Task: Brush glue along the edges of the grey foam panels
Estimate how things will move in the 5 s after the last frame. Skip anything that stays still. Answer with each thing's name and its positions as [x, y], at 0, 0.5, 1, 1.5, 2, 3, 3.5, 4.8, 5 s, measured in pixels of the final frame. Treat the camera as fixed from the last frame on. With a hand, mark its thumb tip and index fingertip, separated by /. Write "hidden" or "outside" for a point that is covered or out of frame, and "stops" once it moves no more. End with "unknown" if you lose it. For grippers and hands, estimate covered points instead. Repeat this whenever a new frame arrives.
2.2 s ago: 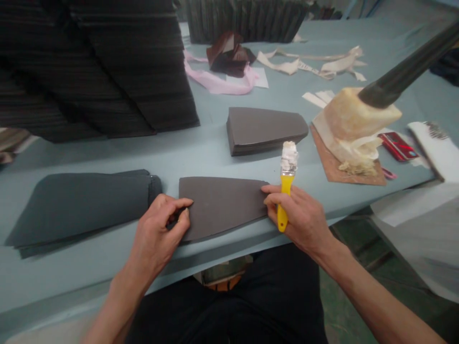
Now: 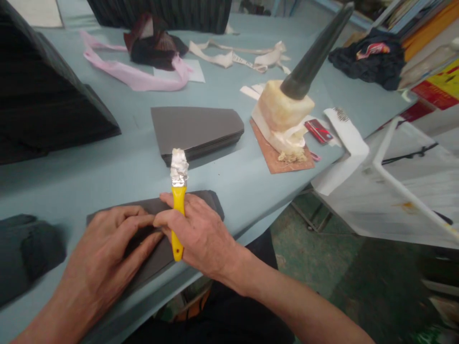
yellow-handled glue brush: [179, 200] [185, 207] [182, 208] [175, 205] [185, 206] [195, 205] [192, 204] outside outside
dark tapered fabric sheet: [11, 258] [11, 258] [11, 258] [11, 258] [11, 258] [11, 258] [11, 258] outside [8, 244]
left hand: [148, 236]/[155, 227] [161, 238]/[164, 226] [171, 249]/[162, 215] [170, 248]/[161, 209] [176, 261]/[146, 211] [119, 281]/[91, 239] outside outside outside
right hand: [165, 225]/[154, 221] [171, 229]/[164, 227] [171, 234]/[159, 228] [167, 239]/[155, 229] [169, 252]/[168, 225] [184, 238]/[178, 223] [176, 242]/[170, 225] outside outside

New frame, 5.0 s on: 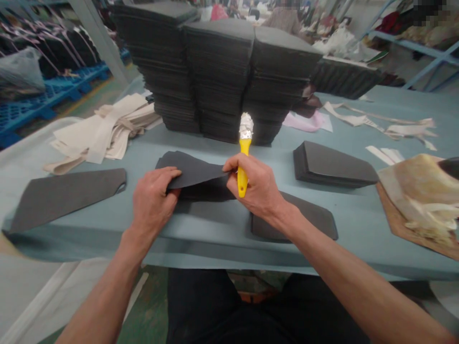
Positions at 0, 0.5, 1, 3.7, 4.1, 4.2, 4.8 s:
yellow-handled glue brush: [245, 153] [304, 165] [361, 197] [357, 206] [366, 210] [368, 210] [378, 223]
dark tapered fabric sheet: [195, 171] [230, 187] [282, 211] [281, 212] [287, 214] [289, 216] [290, 218]
left hand: [177, 185]/[182, 175] [193, 193]/[203, 181] [238, 216]/[259, 207] unknown
right hand: [234, 176]/[224, 175] [290, 189]/[286, 191] [338, 219]/[342, 221] [348, 224]/[340, 228] [347, 228]/[345, 229] [347, 229]/[345, 229] [349, 235]/[352, 236]

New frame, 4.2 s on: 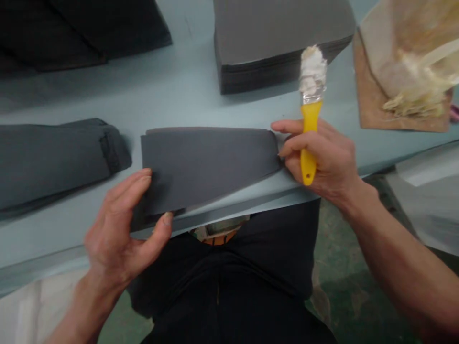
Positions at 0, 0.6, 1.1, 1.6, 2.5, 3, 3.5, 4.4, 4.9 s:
yellow-handled glue brush: [311, 116] [322, 133] [309, 140] [310, 137] [313, 132] [305, 141] [373, 143] outside outside
dark tapered fabric sheet: [207, 168] [211, 170] [210, 167] [210, 165] [209, 162] [233, 143] stops
left hand: [166, 214]/[149, 175] [173, 213]/[133, 174] [175, 212]/[145, 173] [173, 207]/[147, 170] [171, 206]/[151, 167] [155, 214]/[125, 175] [185, 140]/[195, 65] [295, 41]/[271, 41] [288, 49]/[260, 43]
right hand: [286, 155]/[279, 159] [289, 162]/[289, 164] [271, 174]/[282, 167] [267, 175]/[279, 167] [265, 175]/[279, 164] [263, 173]/[279, 163] [340, 165]/[333, 149] unknown

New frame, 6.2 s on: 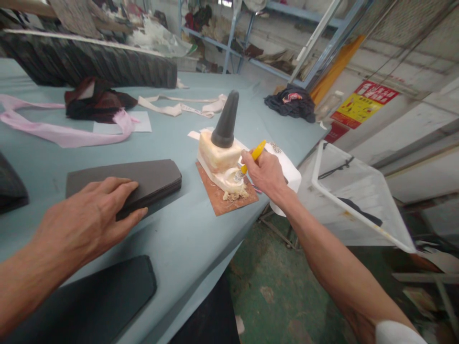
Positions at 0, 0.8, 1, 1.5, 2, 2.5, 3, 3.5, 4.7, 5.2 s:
yellow-handled glue brush: [250, 161] [257, 158] [257, 160] [261, 161] [262, 150] [121, 138] [64, 138] [65, 142] [67, 143] [84, 142]
left hand: [141, 208]/[133, 189] [141, 208]/[133, 189] [141, 208]/[133, 188] [141, 208]/[135, 189] [142, 212]/[142, 192] [143, 216]/[146, 195] [145, 217]/[144, 195] [147, 217]/[145, 195] [144, 218]/[145, 195] [143, 218]/[145, 194]
right hand: [245, 152]/[245, 168] [250, 147]/[248, 164] [251, 147]/[249, 163] [255, 149]/[251, 166] [254, 130]/[251, 153] [100, 107]/[131, 139] [19, 118]/[72, 147] [20, 126]/[74, 153] [23, 130]/[72, 153] [43, 131]/[93, 153]

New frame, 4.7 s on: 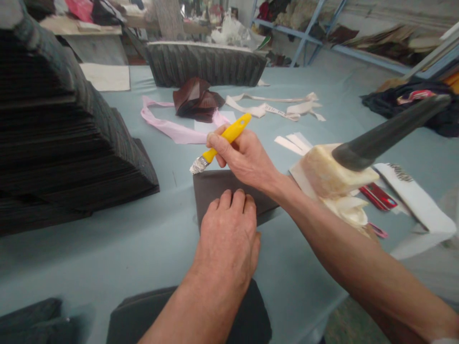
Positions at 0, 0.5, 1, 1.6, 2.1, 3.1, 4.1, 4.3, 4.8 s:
yellow-handled glue brush: [219, 144] [233, 144] [256, 146] [286, 146] [305, 150] [359, 246] [273, 240] [287, 234] [318, 220]
left hand: [250, 230]/[248, 203] [250, 230]/[248, 202] [246, 229]/[247, 199] [244, 226]/[245, 197] [247, 227]/[246, 197] [233, 192]/[243, 185] [231, 192]/[247, 184] [233, 191]/[247, 182] [237, 186]/[242, 180]
right hand: [204, 131]/[212, 152] [217, 133]/[227, 155] [242, 135]/[249, 155] [273, 138]/[278, 158] [296, 138]/[293, 157] [338, 232]/[312, 237] [256, 238]/[252, 238] [268, 232]/[263, 234] [304, 214]/[295, 221]

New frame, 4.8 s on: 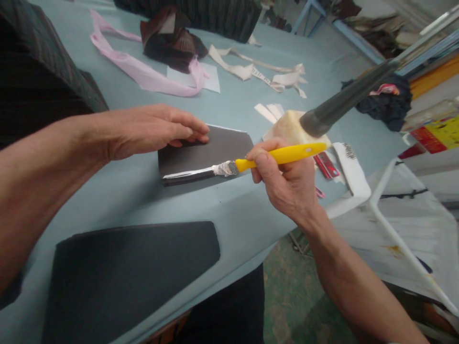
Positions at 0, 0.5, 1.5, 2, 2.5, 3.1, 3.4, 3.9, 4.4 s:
yellow-handled glue brush: [264, 159] [282, 152] [301, 148] [318, 154] [250, 179] [222, 171] [201, 176] [215, 209] [317, 234]
left hand: [201, 135]/[210, 135] [197, 134]/[209, 136] [194, 136]/[204, 139] [199, 139]/[210, 138] [196, 143]/[212, 139] [197, 143]/[213, 143] [196, 144]/[214, 142] [194, 145]/[214, 144] [208, 177]/[211, 152]
right hand: [252, 150]/[246, 164] [275, 141]/[265, 156] [298, 135]/[288, 151] [306, 141]/[297, 155] [241, 162]/[230, 177] [211, 148]/[209, 169] [185, 152]/[190, 175] [217, 190]/[209, 205] [338, 222]/[304, 226]

